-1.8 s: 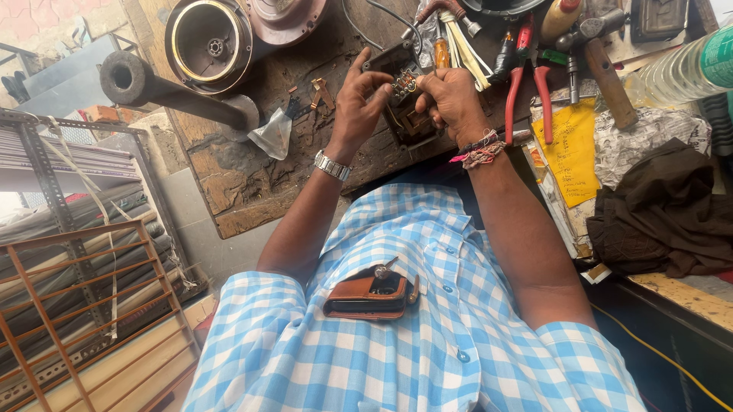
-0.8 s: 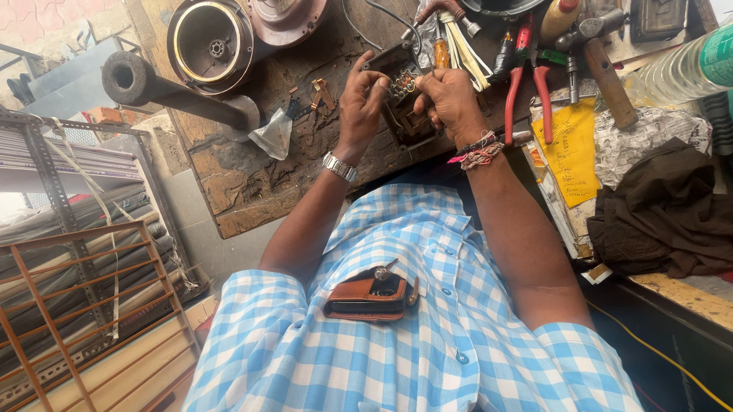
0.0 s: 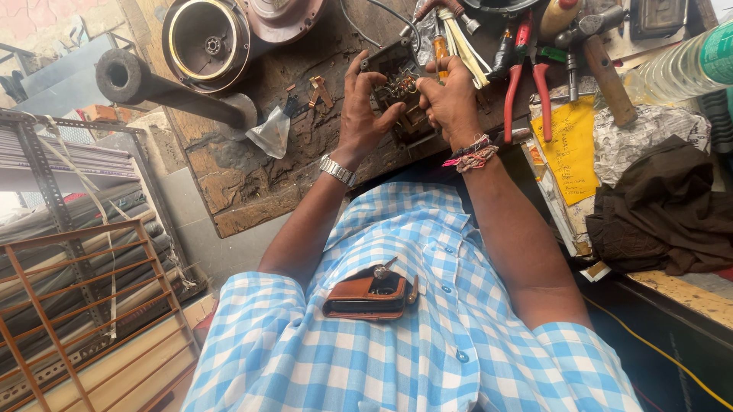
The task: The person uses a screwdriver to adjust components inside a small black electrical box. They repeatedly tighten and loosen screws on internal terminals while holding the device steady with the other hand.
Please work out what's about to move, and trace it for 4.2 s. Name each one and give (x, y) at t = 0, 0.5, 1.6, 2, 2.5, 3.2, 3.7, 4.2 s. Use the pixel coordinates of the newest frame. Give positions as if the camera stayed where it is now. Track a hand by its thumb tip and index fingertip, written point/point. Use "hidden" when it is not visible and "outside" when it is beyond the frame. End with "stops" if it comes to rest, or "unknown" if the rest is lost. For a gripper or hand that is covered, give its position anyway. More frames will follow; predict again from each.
black terminal block with copper contacts: (402, 87) (404, 89) (406, 85) (406, 86) (404, 88) (400, 77) (397, 69) (391, 70)
green-handled screwdriver: (439, 76) (440, 74) (440, 73) (441, 73) (440, 74) (434, 99) (426, 101) (412, 103)
left hand: (404, 106)/(383, 81) (404, 108)/(392, 89) (398, 107)/(400, 91) (395, 106)/(403, 99) (397, 104)/(391, 92) (389, 91)/(383, 91) (385, 86)/(386, 75) (379, 88)/(378, 77)
right hand: (420, 80)/(429, 68) (421, 82)/(425, 74) (421, 79)/(425, 71) (422, 79)/(426, 72) (421, 80)/(425, 72) (419, 99)/(419, 77) (413, 105)/(415, 80) (399, 103)/(402, 89)

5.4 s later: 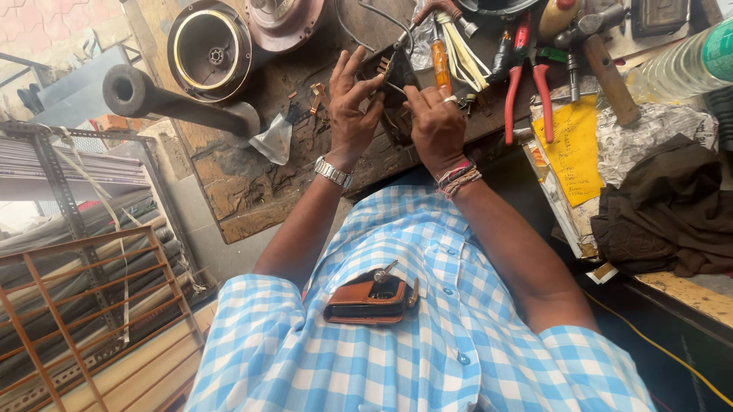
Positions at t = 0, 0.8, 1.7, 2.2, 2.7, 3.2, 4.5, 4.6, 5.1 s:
green-handled screwdriver: (407, 95) (407, 88) (404, 89) (409, 89) (412, 89) (418, 86) stops
right hand: (405, 99)/(407, 81) (400, 93)/(414, 86) (401, 96)/(412, 85) (410, 90)/(416, 76) (385, 85)/(390, 94) (395, 87)/(397, 95) stops

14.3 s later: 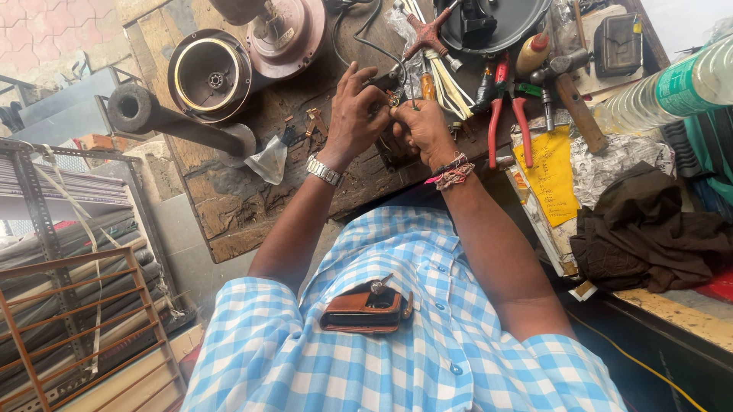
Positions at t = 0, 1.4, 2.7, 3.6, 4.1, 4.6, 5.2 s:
left hand: (385, 110)/(382, 105) (385, 107)/(379, 106) (361, 103)/(359, 97) (377, 101)/(376, 103) (375, 103)/(375, 101) (376, 94)/(370, 98) (343, 79)/(347, 83)

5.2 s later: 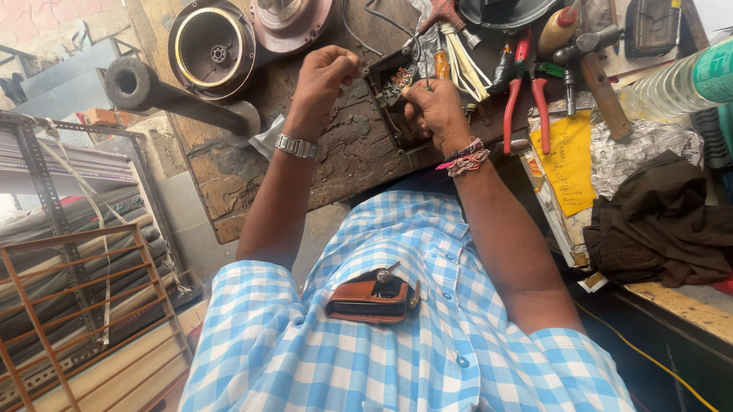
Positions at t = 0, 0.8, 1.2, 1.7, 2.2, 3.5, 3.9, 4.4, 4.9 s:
left hand: (353, 60)/(357, 64) (310, 79)/(310, 73) (325, 72)/(327, 74) (341, 81)/(347, 76) (367, 111)/(361, 110) (365, 116)/(371, 111) (351, 80)/(354, 71) (352, 79)/(352, 73) (357, 81)/(350, 81)

